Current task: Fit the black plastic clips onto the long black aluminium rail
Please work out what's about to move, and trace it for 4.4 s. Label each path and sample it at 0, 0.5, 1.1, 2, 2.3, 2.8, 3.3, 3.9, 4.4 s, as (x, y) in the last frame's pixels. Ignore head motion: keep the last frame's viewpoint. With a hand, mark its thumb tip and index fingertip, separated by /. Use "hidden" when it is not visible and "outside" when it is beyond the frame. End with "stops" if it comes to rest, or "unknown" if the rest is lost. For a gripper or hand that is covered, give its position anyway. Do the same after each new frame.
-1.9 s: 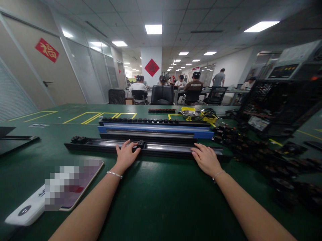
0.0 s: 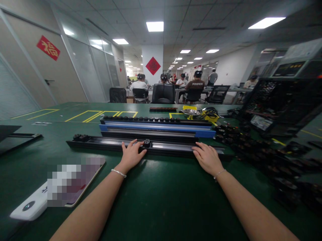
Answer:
small black plastic clip: (147, 143) (147, 143) (149, 143) (150, 143) (150, 143) (150, 144) (153, 143) stops
left hand: (145, 150)/(144, 144) (145, 150)/(145, 144) (147, 151)/(146, 144) (147, 152)/(147, 144) (147, 152)/(146, 144) (150, 151)/(147, 144) (150, 151)/(148, 144) (150, 151)/(150, 144) (152, 154)/(152, 144)

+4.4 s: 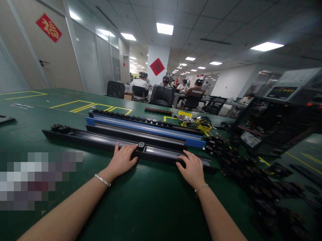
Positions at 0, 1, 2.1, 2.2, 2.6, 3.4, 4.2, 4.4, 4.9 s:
small black plastic clip: (141, 146) (142, 146) (145, 146) (145, 147) (146, 147) (149, 148) (150, 148) stops
left hand: (136, 157)/(138, 146) (136, 155)/(138, 146) (137, 157)/(140, 146) (137, 157)/(141, 148) (138, 159)/(142, 150) (140, 163)/(146, 150) (141, 163)/(147, 151) stops

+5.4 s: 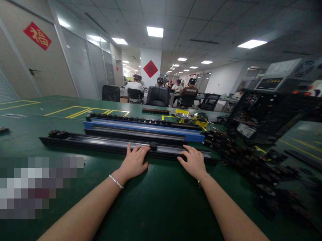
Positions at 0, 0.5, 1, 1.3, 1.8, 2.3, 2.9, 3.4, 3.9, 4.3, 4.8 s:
small black plastic clip: (153, 146) (154, 146) (155, 146) (156, 146) (157, 147) (158, 147) (160, 147) (161, 147) (163, 147) (164, 147) (165, 147)
left hand: (146, 162)/(151, 149) (147, 162)/(152, 149) (152, 158)/(152, 150) (155, 155)/(153, 148) (155, 155)/(154, 149) (156, 156)/(155, 150) (157, 157)/(157, 150) (158, 158)/(159, 149) (159, 160)/(161, 150) (160, 161)/(162, 150) (161, 162)/(163, 151)
right hand: (179, 157)/(180, 156) (179, 157)/(180, 156) (179, 157)/(180, 156) (179, 157)/(180, 156) (179, 157)/(179, 156) (179, 157)/(179, 156) (179, 157)/(180, 156) (179, 157)/(179, 155) (178, 158)/(178, 154) (173, 162)/(170, 151) (172, 162)/(168, 151)

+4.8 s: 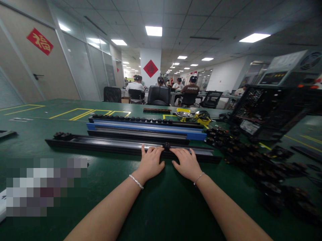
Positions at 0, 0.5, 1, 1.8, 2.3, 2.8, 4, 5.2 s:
small black plastic clip: (167, 146) (167, 146) (168, 147) (172, 147) (174, 147) (175, 147) (183, 149) (185, 148)
right hand: (174, 160)/(170, 150) (175, 160)/(170, 151) (176, 160)/(171, 151) (179, 158)/(174, 152) (180, 158)/(177, 152) (179, 157)/(178, 152) (186, 149)/(187, 153) (183, 148)/(183, 143)

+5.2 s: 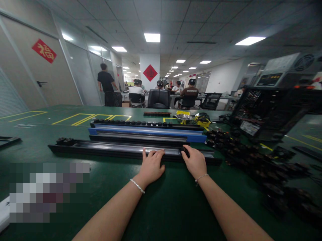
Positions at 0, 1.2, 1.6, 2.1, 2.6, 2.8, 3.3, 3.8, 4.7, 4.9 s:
small black plastic clip: (186, 151) (188, 151) (187, 151) (187, 151) (188, 151) (188, 151) (191, 150) (194, 150) (201, 151) (201, 150)
right hand: (184, 151)/(183, 146) (186, 151)/(186, 146) (186, 151)/(186, 147) (186, 151)/(186, 146) (186, 151)/(187, 148) (186, 151)/(187, 148) (188, 152)/(189, 149) (193, 152)/(193, 146) (200, 154)/(200, 147) (200, 153)/(200, 147)

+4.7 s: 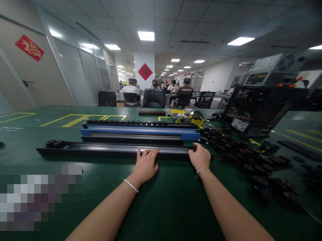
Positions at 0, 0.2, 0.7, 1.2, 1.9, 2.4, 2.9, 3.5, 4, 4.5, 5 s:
small black plastic clip: (194, 148) (195, 148) (197, 148) (200, 148) (203, 148) (206, 148) (207, 148) (209, 148) (214, 149) (222, 149) hidden
right hand: (193, 151)/(193, 145) (193, 151)/(193, 145) (196, 151)/(195, 145) (198, 151)/(198, 145) (200, 150)/(202, 145) (203, 150)/(204, 145) (203, 150)/(205, 145) (205, 150)/(207, 145) (209, 150)/(212, 145) (219, 152)/(221, 144) (221, 152)/(220, 144)

